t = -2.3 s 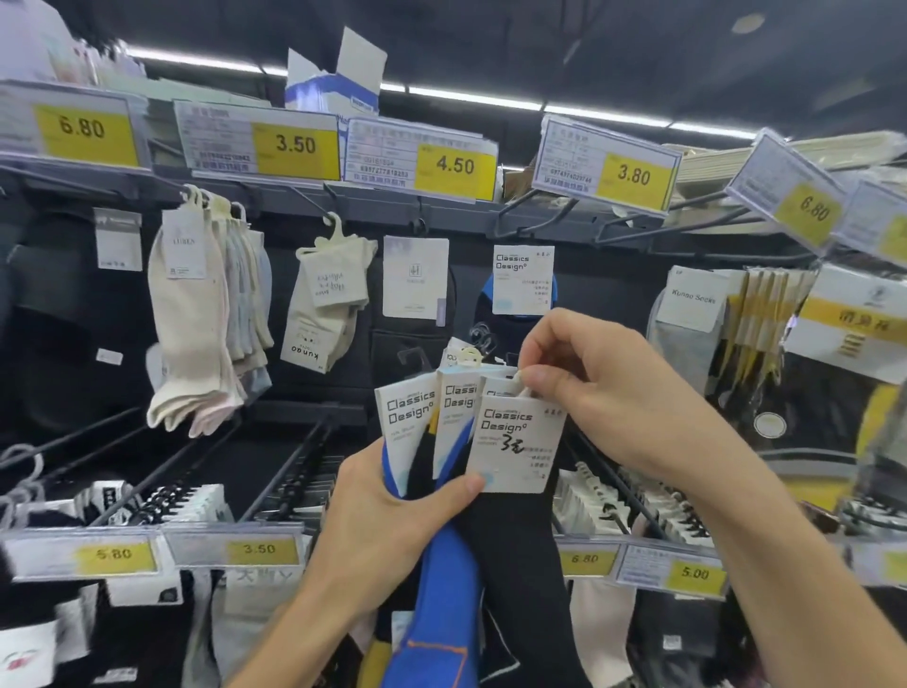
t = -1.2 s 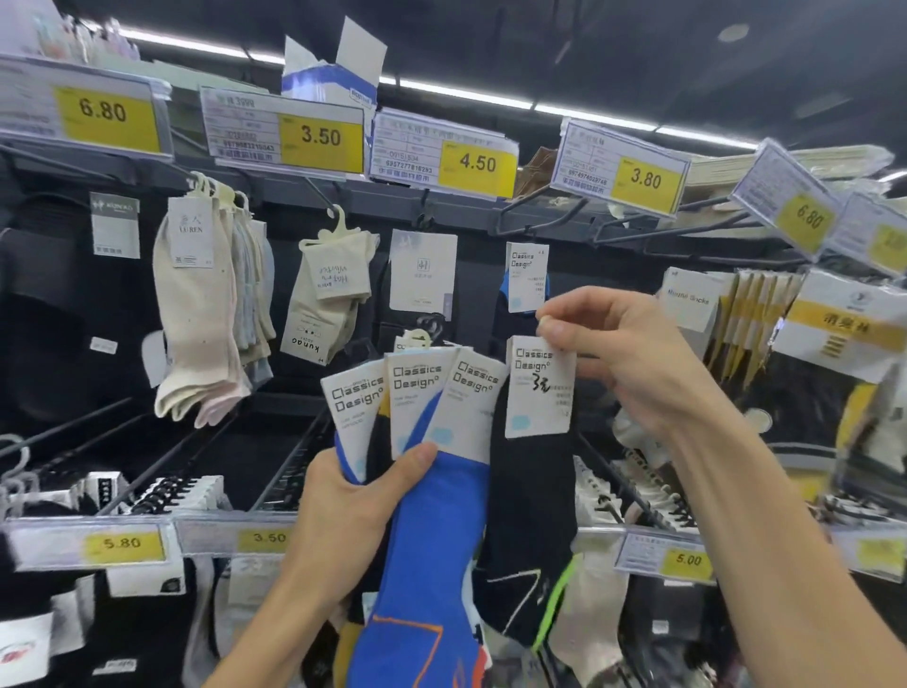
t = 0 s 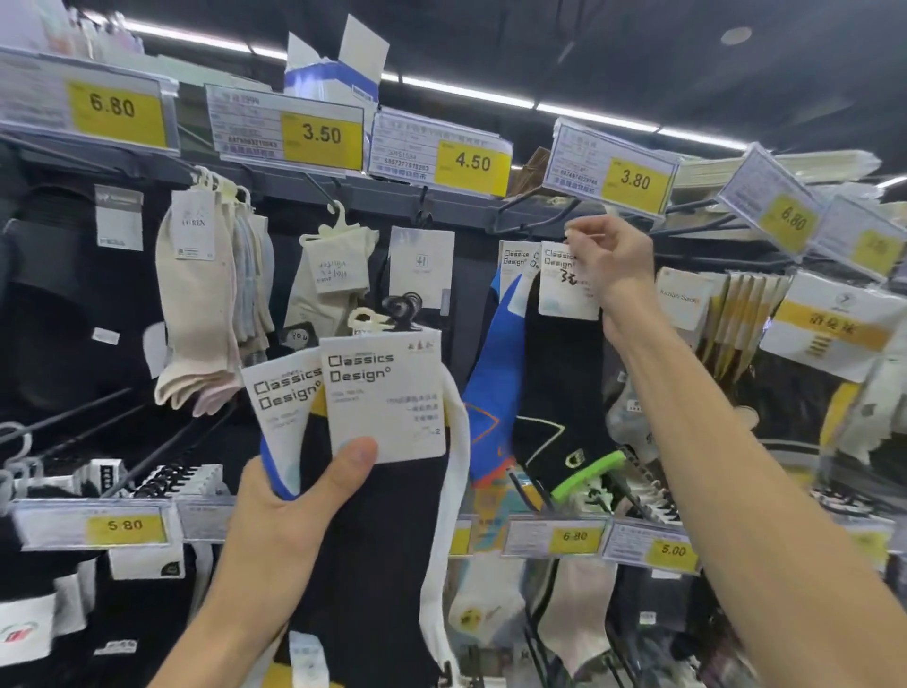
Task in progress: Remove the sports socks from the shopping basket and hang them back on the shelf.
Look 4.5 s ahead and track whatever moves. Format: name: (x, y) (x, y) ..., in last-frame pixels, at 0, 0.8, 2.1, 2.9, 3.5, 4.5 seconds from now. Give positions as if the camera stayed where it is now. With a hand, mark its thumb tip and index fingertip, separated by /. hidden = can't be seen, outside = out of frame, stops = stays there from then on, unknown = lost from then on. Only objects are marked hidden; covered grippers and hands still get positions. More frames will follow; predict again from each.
black sports socks with neon green trim: (564, 372) (524, 354) (516, 339) hidden hidden hidden
blue sports socks with orange lines: (496, 376) (482, 334) (485, 327) hidden hidden hidden
black and blue sports socks with yellow heel: (371, 525) (392, 558) (561, 423) (525, 351) (512, 369) (512, 369)
white 7A sports socks: (448, 525) (455, 561) (413, 528) (401, 535) (419, 583) outside
left hand: (373, 458)/(363, 411) (383, 472)/(393, 429) (408, 466)/(433, 459) (384, 467)/(404, 454) (415, 555)/(419, 470) outside
right hand: (568, 234)/(567, 227) (554, 235)/(541, 232) (611, 314)/(603, 301) (549, 265)/(561, 237) (421, 471)/(439, 432) outside

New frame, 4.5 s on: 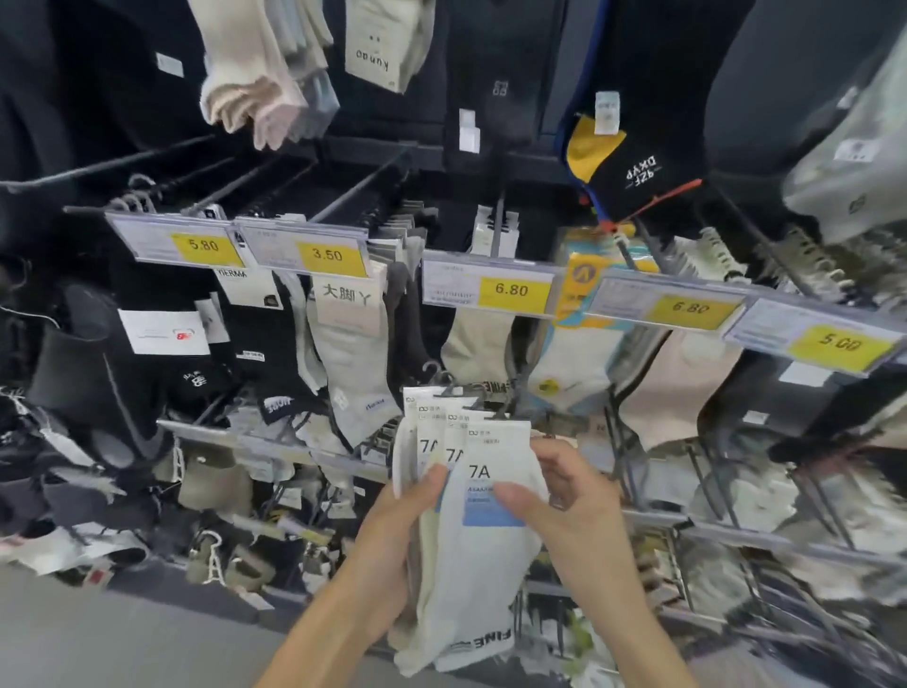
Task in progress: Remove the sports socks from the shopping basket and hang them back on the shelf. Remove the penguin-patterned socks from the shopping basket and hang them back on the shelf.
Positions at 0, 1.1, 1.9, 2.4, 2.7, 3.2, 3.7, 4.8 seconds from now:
white 7A sports socks: (479, 546) (484, 283) (465, 277) (453, 273) (453, 273) (453, 273) (453, 273) hidden
gray 7A sports socks: (411, 475) (427, 404) (431, 407) (430, 415) (437, 405) (485, 355) (470, 362) hidden
left hand: (452, 472)/(473, 458) (431, 363)/(437, 363) (439, 369)/(447, 373) (450, 386)/(465, 387) (440, 345)/(472, 359) (457, 379)/(466, 364) (449, 386)/(445, 395) outside
right hand: (495, 488)/(506, 447) (466, 318)/(495, 367) unknown

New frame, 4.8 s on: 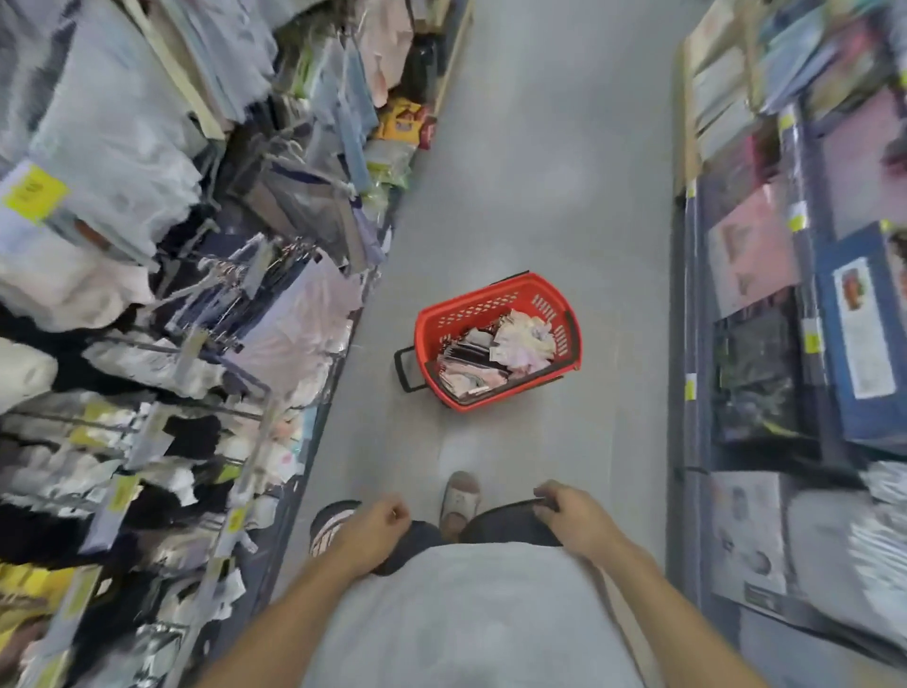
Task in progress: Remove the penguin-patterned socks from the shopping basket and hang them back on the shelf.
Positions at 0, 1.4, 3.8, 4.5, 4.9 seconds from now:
cream penguin socks: hidden hidden hidden (535, 342) (561, 243)
lilac penguin socks: hidden (518, 356) hidden (506, 354) (475, 265)
left hand: (405, 520)/(406, 530) (504, 348)/(496, 343) unknown
right hand: (537, 508)/(535, 494) (530, 319)/(523, 318) unknown

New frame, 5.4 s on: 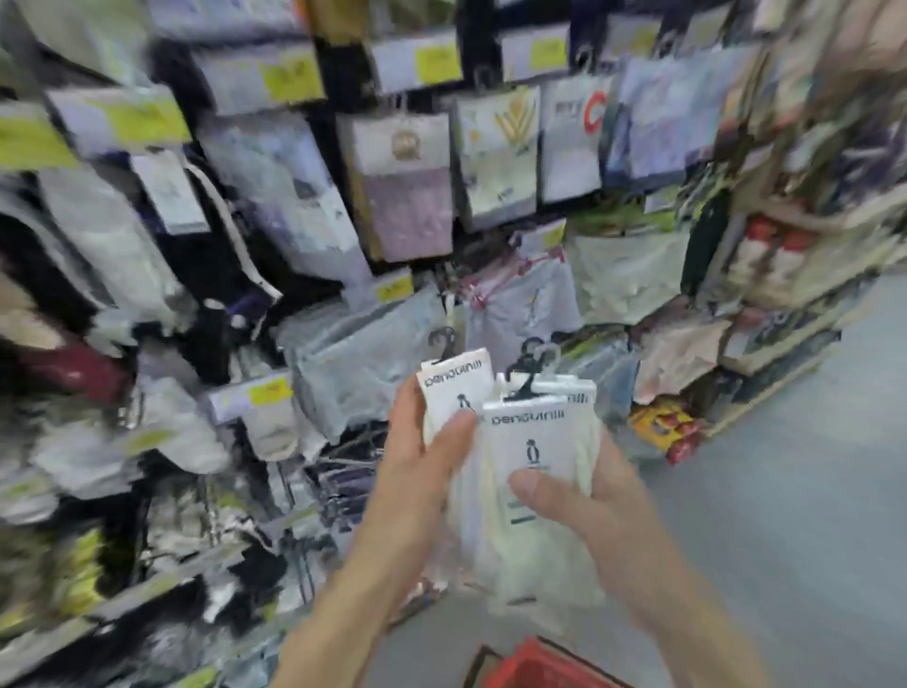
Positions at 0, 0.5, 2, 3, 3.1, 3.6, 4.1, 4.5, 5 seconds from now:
cream penguin socks: (536, 504) hidden hidden outside outside outside outside outside hidden
pale blue-white penguin socks: (471, 496) hidden hidden hidden hidden hidden hidden hidden outside
left hand: (470, 407)/(468, 363) outside outside outside outside outside outside outside outside
right hand: (516, 494)/(504, 422) outside outside outside outside outside outside outside outside

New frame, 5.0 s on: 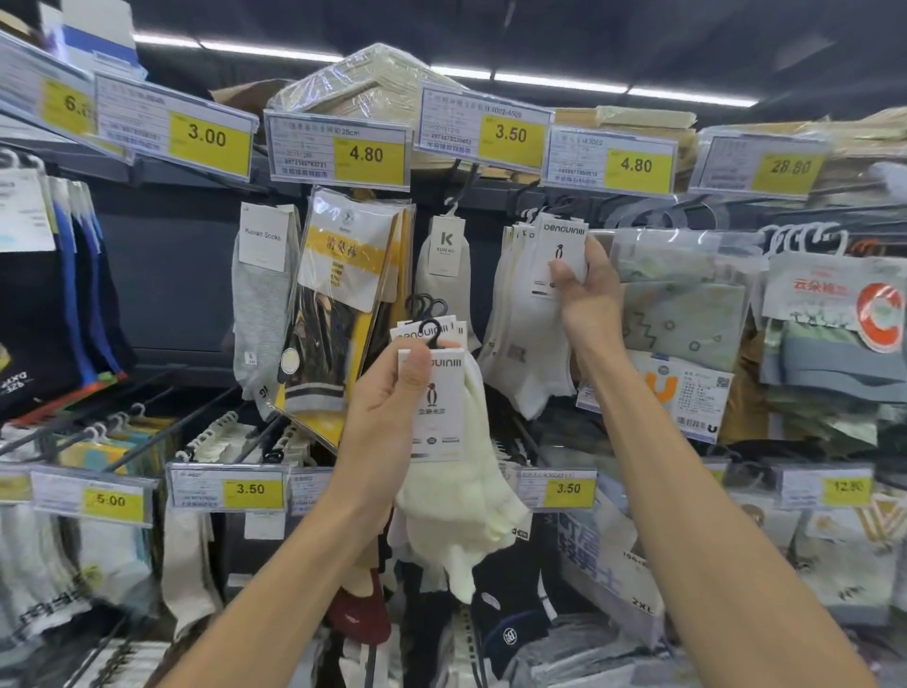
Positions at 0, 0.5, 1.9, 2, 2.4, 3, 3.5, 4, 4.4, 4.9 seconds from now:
pale blue-white penguin socks: (544, 319) (528, 305) (528, 305) (528, 305) (528, 305) hidden hidden hidden hidden hidden
cream penguin socks: (453, 475) (451, 471) (553, 400) (578, 370) (576, 322) (549, 300) (549, 300) hidden hidden hidden
pale pink penguin socks: hidden hidden (454, 430) (455, 455) (443, 463) (449, 472) (485, 452) (567, 338) (553, 335) hidden
lilac penguin socks: hidden hidden (426, 512) (412, 517) (397, 449) (405, 466) (435, 486) (521, 347) hidden hidden
left hand: (425, 344)/(460, 354) (426, 347)/(464, 356) (454, 345)/(423, 312) (462, 355)/(415, 312) (462, 370)/(406, 312) (476, 374)/(421, 325) (493, 327)/(488, 322) (502, 416)/(493, 421) (497, 411)/(497, 430) outside
right hand: (556, 258)/(571, 234) (546, 315)/(562, 274) (575, 322)/(576, 309) (596, 296)/(595, 279) (576, 252)/(586, 226) (511, 330)/(518, 285) (496, 367)/(492, 351) (585, 268)/(599, 236) (566, 300)/(587, 247) outside

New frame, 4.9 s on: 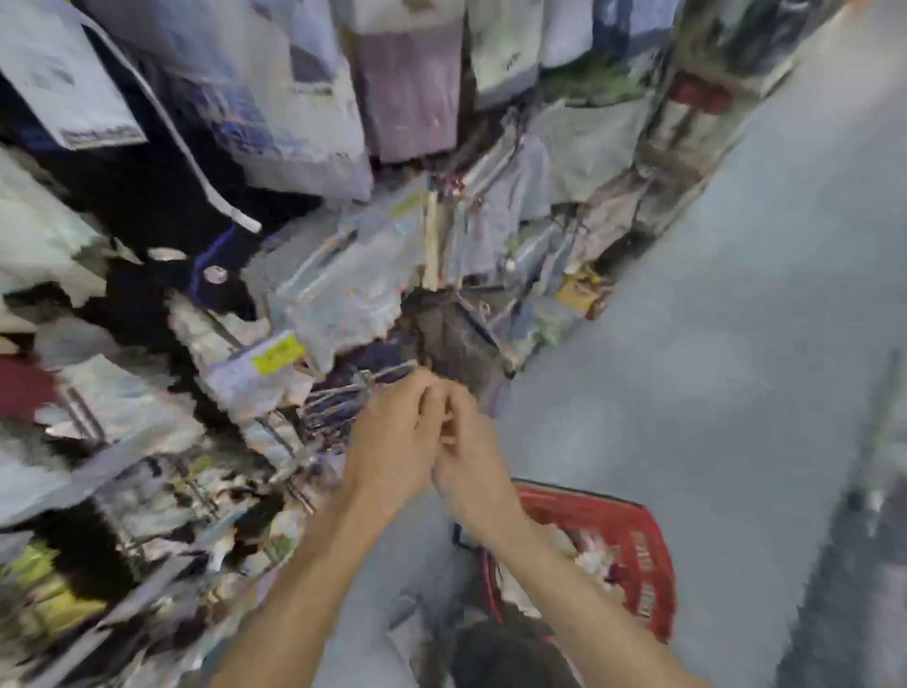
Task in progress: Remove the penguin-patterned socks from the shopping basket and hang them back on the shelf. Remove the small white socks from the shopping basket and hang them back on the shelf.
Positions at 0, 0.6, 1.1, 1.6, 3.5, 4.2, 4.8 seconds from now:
bunch of small white socks with pink labels: hidden (612, 544) (597, 567) (603, 564) hidden hidden outside
left hand: (435, 389)/(442, 403) (549, 568)/(556, 577) (583, 577)/(576, 565) (589, 583)/(593, 584) unknown
right hand: (425, 440)/(420, 398) (604, 615)/(597, 605) (587, 556)/(611, 569) (589, 560)/(618, 584) unknown

